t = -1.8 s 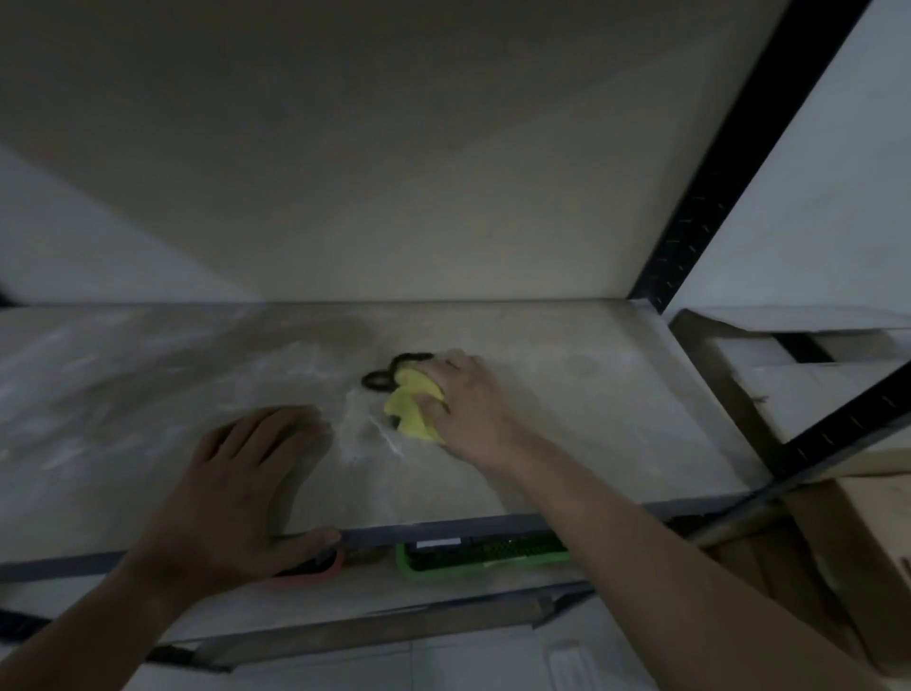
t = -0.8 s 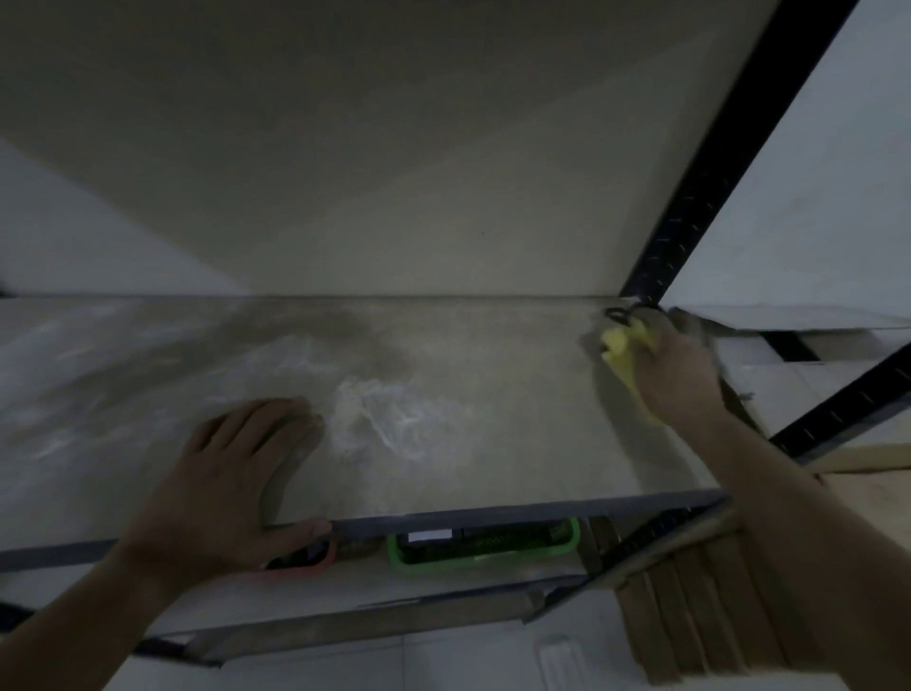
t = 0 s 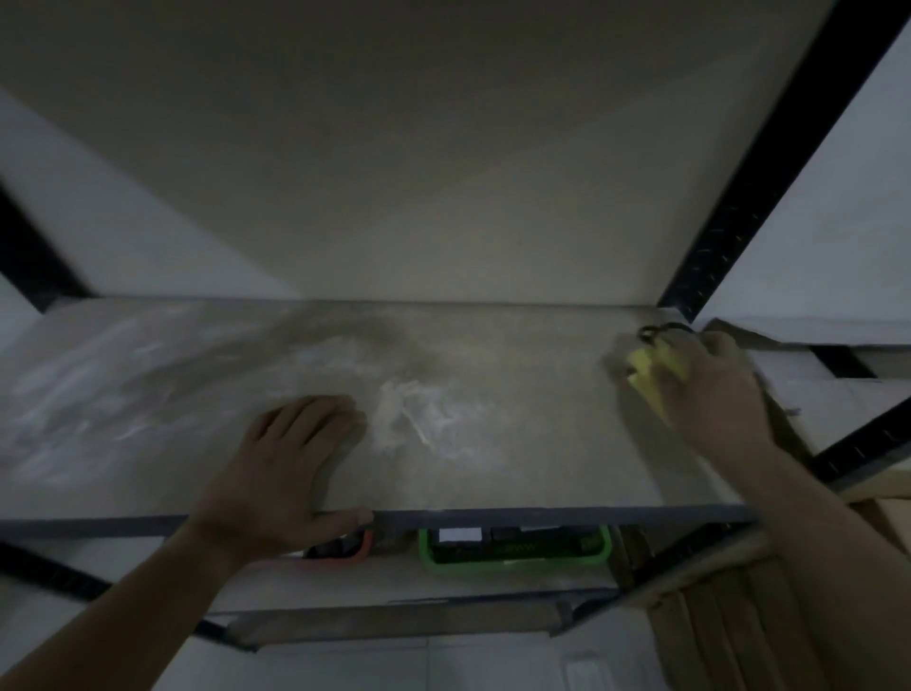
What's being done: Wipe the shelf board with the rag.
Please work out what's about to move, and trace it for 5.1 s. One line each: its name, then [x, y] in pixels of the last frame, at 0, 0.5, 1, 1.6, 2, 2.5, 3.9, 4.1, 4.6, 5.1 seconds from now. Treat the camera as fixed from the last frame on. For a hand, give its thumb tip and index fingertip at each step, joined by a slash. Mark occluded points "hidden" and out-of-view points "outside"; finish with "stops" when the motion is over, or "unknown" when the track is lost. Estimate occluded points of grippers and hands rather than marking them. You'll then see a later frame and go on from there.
yellow rag with dark trim: [655, 370] [442, 409] [665, 407] [533, 456] [410, 427] [644, 350] [632, 323] [551, 316] [538, 313] [574, 336]
right hand: [660, 373]/[670, 346] [445, 429]/[446, 394] [668, 433]/[688, 412] [526, 451]/[519, 410] [402, 430]/[406, 395] [646, 342]/[678, 322] [629, 333]/[649, 315] [547, 326]/[548, 316] [527, 324]/[528, 310] [580, 354]/[583, 331]

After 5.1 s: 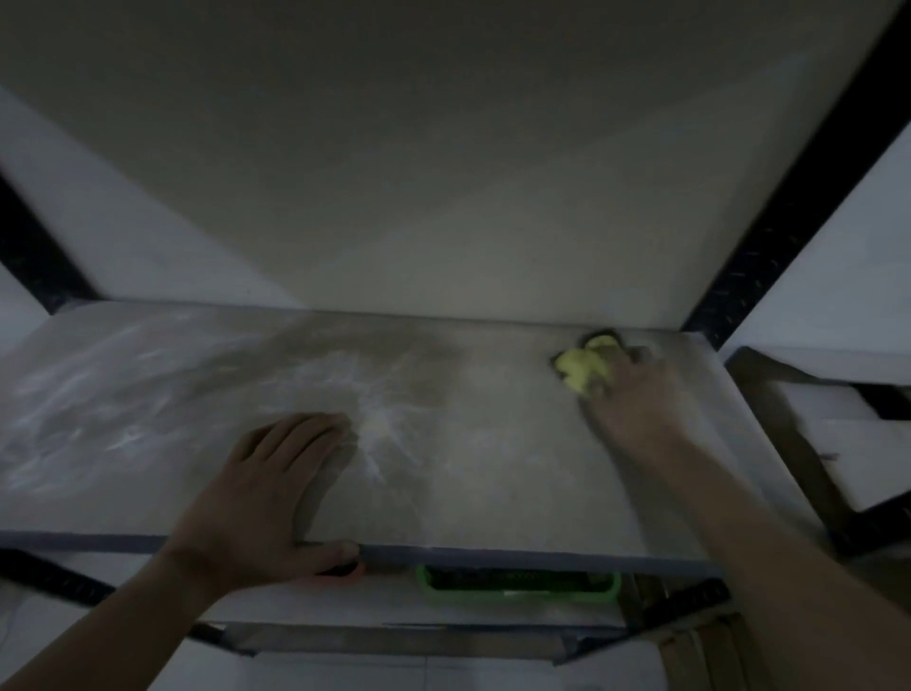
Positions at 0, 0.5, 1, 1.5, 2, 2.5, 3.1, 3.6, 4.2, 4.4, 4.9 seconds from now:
yellow rag with dark trim: [588, 363] [638, 402] [375, 438] [454, 399] [491, 349] [346, 346] [259, 365] [279, 347] [460, 351] [269, 388] [507, 433]
left hand: [359, 543]/[342, 438] [356, 541]/[340, 436] [172, 531]/[183, 418] [173, 544]/[194, 426] stops
right hand: [594, 384]/[598, 358] [672, 419]/[664, 419] [380, 436]/[394, 395] [445, 419]/[480, 398] [483, 354]/[511, 336] [348, 359]/[342, 337] [278, 376]/[269, 347] [270, 367]/[276, 348] [443, 378]/[442, 361] [280, 413]/[275, 379] [515, 455]/[526, 424]

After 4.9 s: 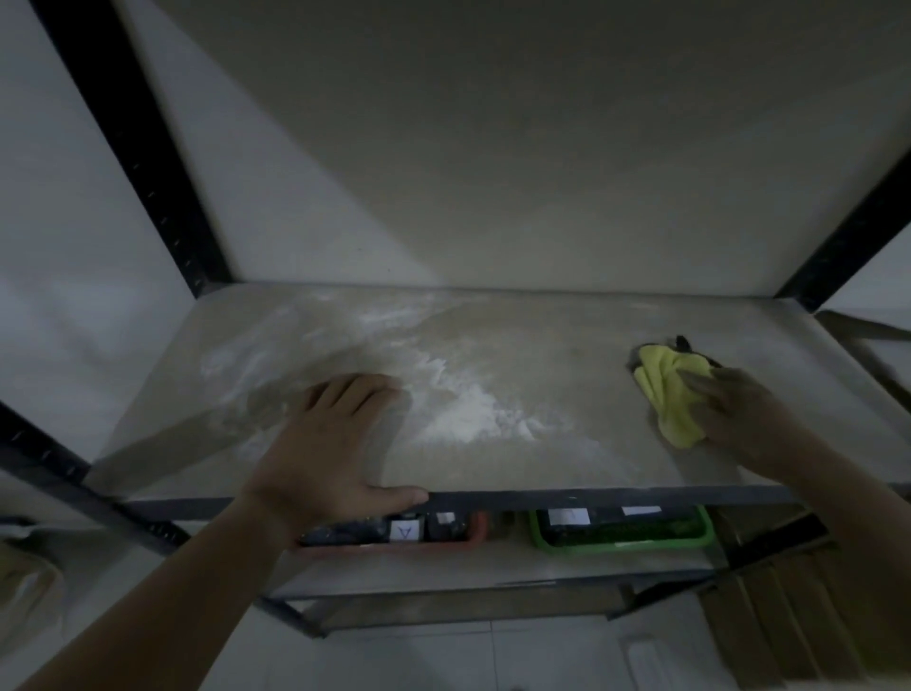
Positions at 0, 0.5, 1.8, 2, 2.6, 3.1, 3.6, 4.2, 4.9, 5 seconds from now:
yellow rag with dark trim: [672, 388] [493, 391] [553, 314] [488, 362] [585, 416] [718, 355] [494, 363] [527, 357] [674, 339] [609, 337]
right hand: [691, 405]/[686, 380] [506, 395]/[496, 368] [557, 323]/[547, 310] [503, 360]/[482, 341] [594, 425]/[599, 406] [736, 336]/[735, 361] [496, 376]/[483, 338] [536, 363]/[531, 335] [674, 354]/[674, 331] [614, 348]/[608, 325]

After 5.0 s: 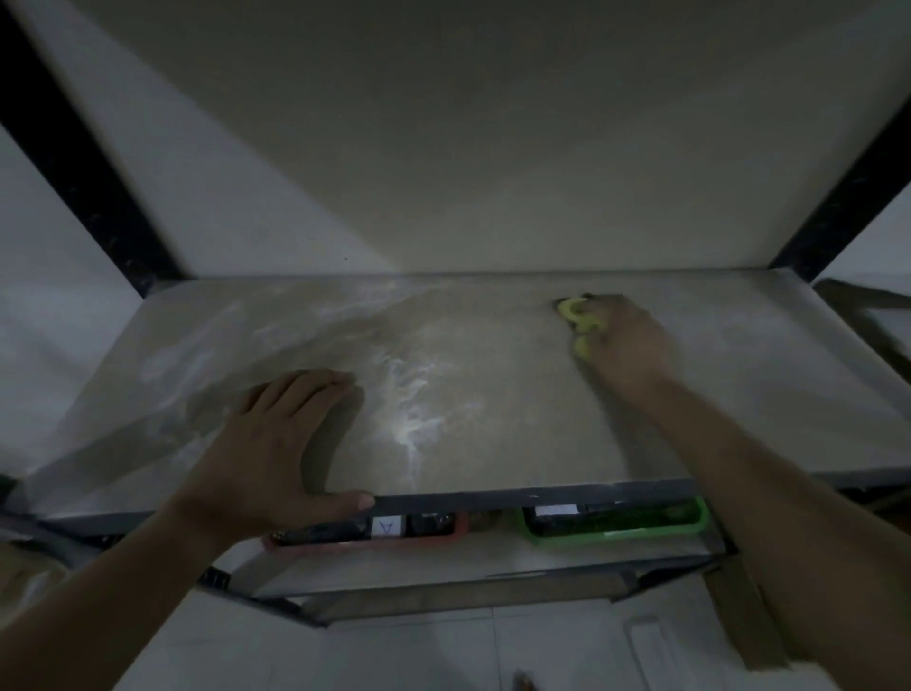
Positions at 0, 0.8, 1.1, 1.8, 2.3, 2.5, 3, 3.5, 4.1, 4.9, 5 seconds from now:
yellow rag with dark trim: [581, 321] [455, 325] [482, 297] [340, 297] [247, 375] [342, 287] [278, 299] [326, 288] [540, 316] [432, 270] [511, 286]
left hand: [371, 497]/[348, 391] [370, 498]/[348, 393] [307, 459]/[282, 378] [200, 442]/[191, 395] [189, 444]/[186, 399] [186, 443]/[183, 401] [183, 445]/[182, 402] [184, 447]/[184, 401] [186, 446]/[183, 399] stops
right hand: [585, 332]/[579, 307] [469, 336]/[459, 309] [483, 318]/[476, 285] [358, 303]/[325, 286] [266, 374]/[226, 368] [347, 289]/[327, 272] [295, 300]/[260, 286] [330, 291]/[310, 274] [528, 333]/[544, 307] [436, 277]/[424, 248] [510, 289]/[507, 271]

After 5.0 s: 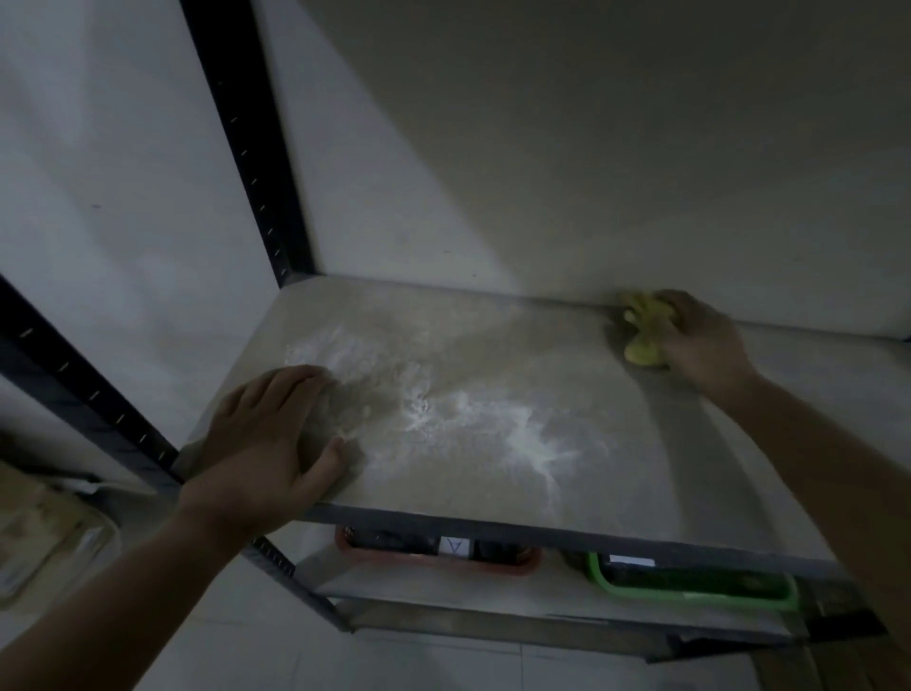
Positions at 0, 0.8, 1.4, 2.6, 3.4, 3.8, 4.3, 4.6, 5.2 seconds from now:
yellow rag with dark trim: [648, 325] [612, 288] [518, 365] [538, 341] [466, 383] [582, 361] [586, 484] [390, 396] [710, 400]
right hand: [648, 328]/[643, 309] [615, 294]/[604, 272] [531, 381]/[520, 345] [556, 350]/[541, 319] [447, 431]/[455, 376] [598, 379]/[581, 338] [600, 531]/[579, 445] [391, 418]/[396, 367] [730, 400]/[729, 379]

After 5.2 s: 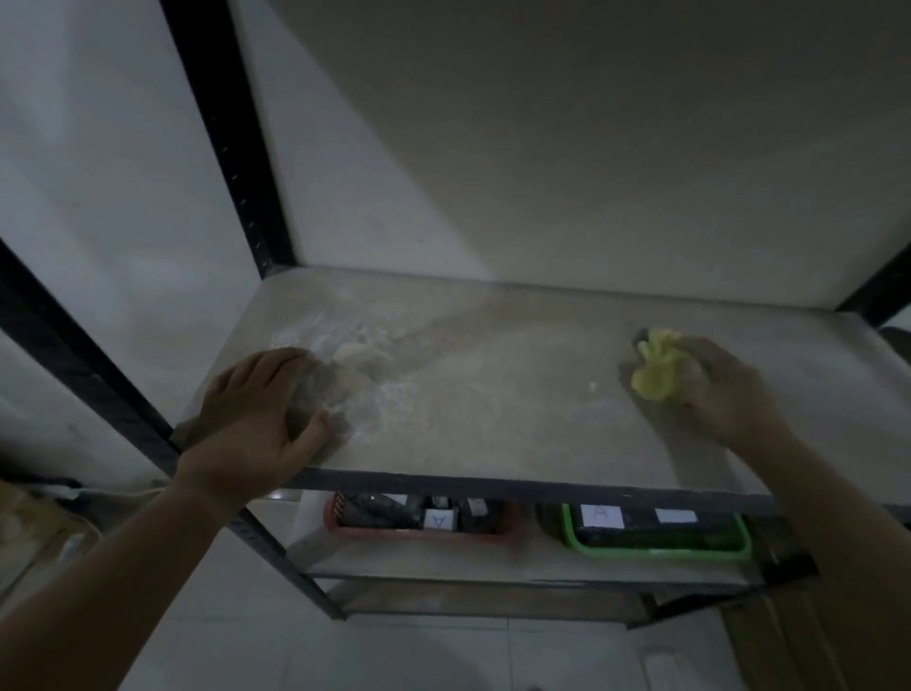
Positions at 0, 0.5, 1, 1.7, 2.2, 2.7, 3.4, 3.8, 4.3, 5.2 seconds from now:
yellow rag with dark trim: [659, 365] [388, 354] [685, 337] [674, 331] [412, 331] [608, 314] [534, 295] [347, 318] [462, 296] [315, 313]
right hand: [675, 363]/[676, 346] [405, 375]/[395, 339] [693, 344]/[700, 331] [681, 320]/[683, 316] [413, 356]/[422, 331] [611, 323]/[620, 308] [541, 304]/[548, 290] [357, 328]/[353, 306] [461, 306]/[470, 295] [327, 317]/[312, 298]

